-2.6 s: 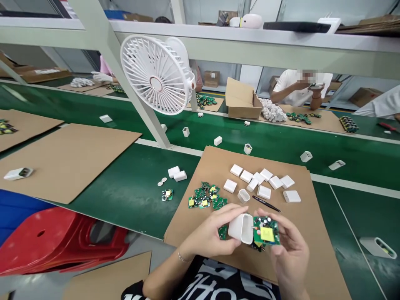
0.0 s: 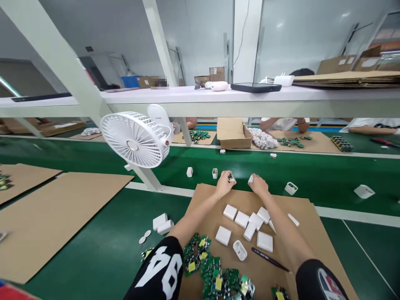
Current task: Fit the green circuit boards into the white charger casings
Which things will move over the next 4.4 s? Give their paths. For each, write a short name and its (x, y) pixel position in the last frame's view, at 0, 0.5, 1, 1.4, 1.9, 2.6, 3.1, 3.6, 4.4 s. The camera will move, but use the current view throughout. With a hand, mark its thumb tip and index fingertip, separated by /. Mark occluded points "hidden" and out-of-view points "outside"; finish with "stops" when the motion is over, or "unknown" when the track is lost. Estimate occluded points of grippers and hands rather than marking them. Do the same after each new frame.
white charger casing: (232, 178) (347, 253) stops
white charger casing: (251, 179) (225, 195) (151, 299) outside outside outside outside (209, 252) (218, 176)
green circuit board with yellow transformer: hidden hidden (206, 243) (219, 284) (245, 290) outside outside hidden hidden
white charger casing: (189, 172) (189, 172) (189, 172) (189, 172) (189, 172) (189, 172) (189, 172) (189, 172) (255, 176)
left hand: (236, 177)/(234, 172) (234, 199)/(231, 190) (167, 286)/(175, 266) outside/(214, 285) outside/(229, 289) outside/(236, 290) outside (206, 232)/(218, 229) (225, 174)/(223, 169)
right hand: (247, 179)/(250, 176) (231, 208)/(228, 188) (204, 245)/(206, 237) (217, 299)/outside (249, 299)/(248, 267) outside/(243, 298) outside/(233, 282) (274, 299)/(253, 251) (251, 175)/(254, 172)

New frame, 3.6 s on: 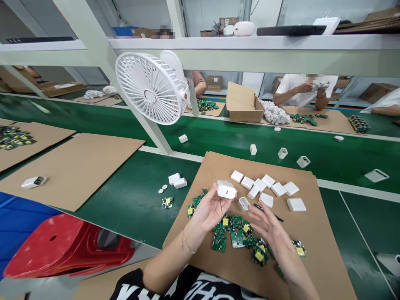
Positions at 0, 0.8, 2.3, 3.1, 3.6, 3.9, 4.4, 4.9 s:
white charger casing: (226, 191) (229, 141) hidden hidden hidden hidden hidden hidden
white charger casing: (253, 149) (263, 146) (223, 238) (234, 237) (237, 243) (238, 246) (246, 237) (239, 198)
left hand: (219, 184)/(228, 184) (234, 143)/(232, 138) (243, 242)/(234, 228) (242, 245)/(245, 230) (244, 246)/(248, 238) (243, 247)/(248, 239) (246, 249)/(254, 237) (225, 191)/(236, 191)
right hand: (273, 228)/(258, 201) (258, 147)/(261, 144) (248, 251)/(244, 230) (246, 253)/(249, 230) (246, 248)/(239, 218) (245, 249)/(235, 224) (256, 239)/(246, 218) (275, 235)/(261, 221)

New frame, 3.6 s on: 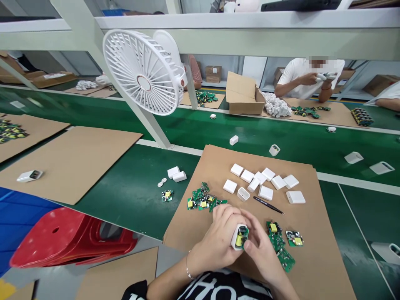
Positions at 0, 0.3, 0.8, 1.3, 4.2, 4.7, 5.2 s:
white charger casing: (239, 237) (240, 240) (248, 231) (241, 191) (352, 197) stops
white charger casing: (234, 140) (234, 140) (234, 140) (234, 140) hidden hidden outside
green circuit board with yellow transformer: hidden hidden hidden hidden (237, 266) (277, 271) outside
left hand: (245, 239)/(249, 231) (244, 239)/(248, 232) (246, 241)/(255, 230) (226, 184)/(236, 184) unknown
right hand: (246, 241)/(240, 211) (246, 242)/(235, 217) (256, 232)/(246, 211) (275, 227)/(261, 214) (221, 285)/(239, 247) (288, 290)/(274, 252) outside/(309, 285)

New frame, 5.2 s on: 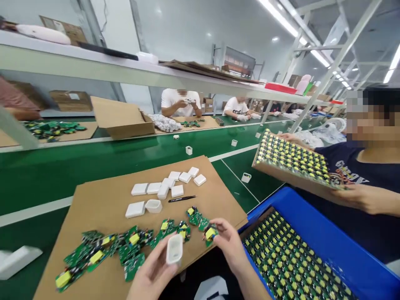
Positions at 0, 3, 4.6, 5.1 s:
white charger casing: (174, 248) (189, 204) (177, 207) (173, 206)
green circuit board with yellow transformer: (211, 234) (209, 192) (183, 201) (187, 200)
left hand: (176, 257)/(176, 237) (188, 217)/(190, 198) (179, 213)/(181, 194) (174, 215)/(177, 189)
right hand: (213, 239)/(210, 224) (206, 202)/(204, 187) (180, 215)/(183, 192) (194, 207)/(193, 187)

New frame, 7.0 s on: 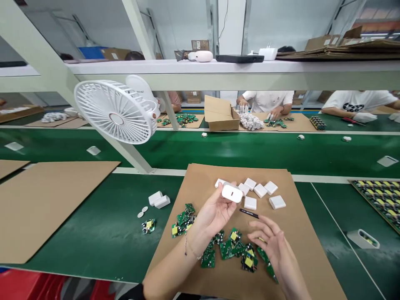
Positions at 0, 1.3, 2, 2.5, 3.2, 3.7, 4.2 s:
white charger casing: (232, 193) (251, 254) (230, 217) (232, 223) (224, 218) (220, 213) (216, 205)
black tweezers: (249, 213) (249, 213) (261, 215) (295, 263) (265, 266) (252, 272) (228, 270)
left hand: (222, 182)/(235, 182) (250, 255)/(259, 256) (222, 210)/(231, 203) (223, 213)/(232, 203) (219, 208)/(223, 195) (215, 211)/(216, 194) (216, 205)/(209, 188)
right hand: (279, 227)/(259, 217) (255, 259)/(261, 257) (263, 219)/(261, 222) (287, 260)/(274, 240) (247, 260)/(242, 242) (241, 249)/(233, 240) (229, 231)/(223, 231)

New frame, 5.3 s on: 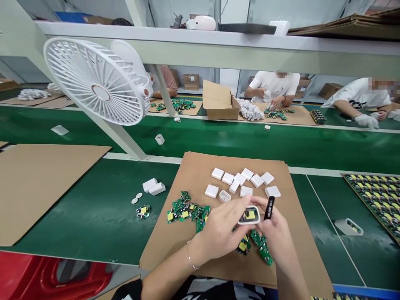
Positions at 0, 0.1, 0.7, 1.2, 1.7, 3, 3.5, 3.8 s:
white charger casing: (249, 215) (250, 219) (238, 221) (228, 206) (219, 184) (232, 148) stops
black tweezers: (268, 218) (271, 215) (257, 218) (266, 215) (276, 220) hidden (274, 220) (274, 220)
white charger casing: (217, 173) (217, 173) (217, 173) (217, 173) hidden (217, 172) (188, 190) (178, 228)
left hand: (251, 221)/(253, 197) (251, 232)/(250, 195) (235, 221)/(249, 211) (222, 200)/(227, 194) (210, 180)/(221, 174) (219, 172)/(224, 164) (190, 196)/(191, 183) (174, 234)/(183, 219)

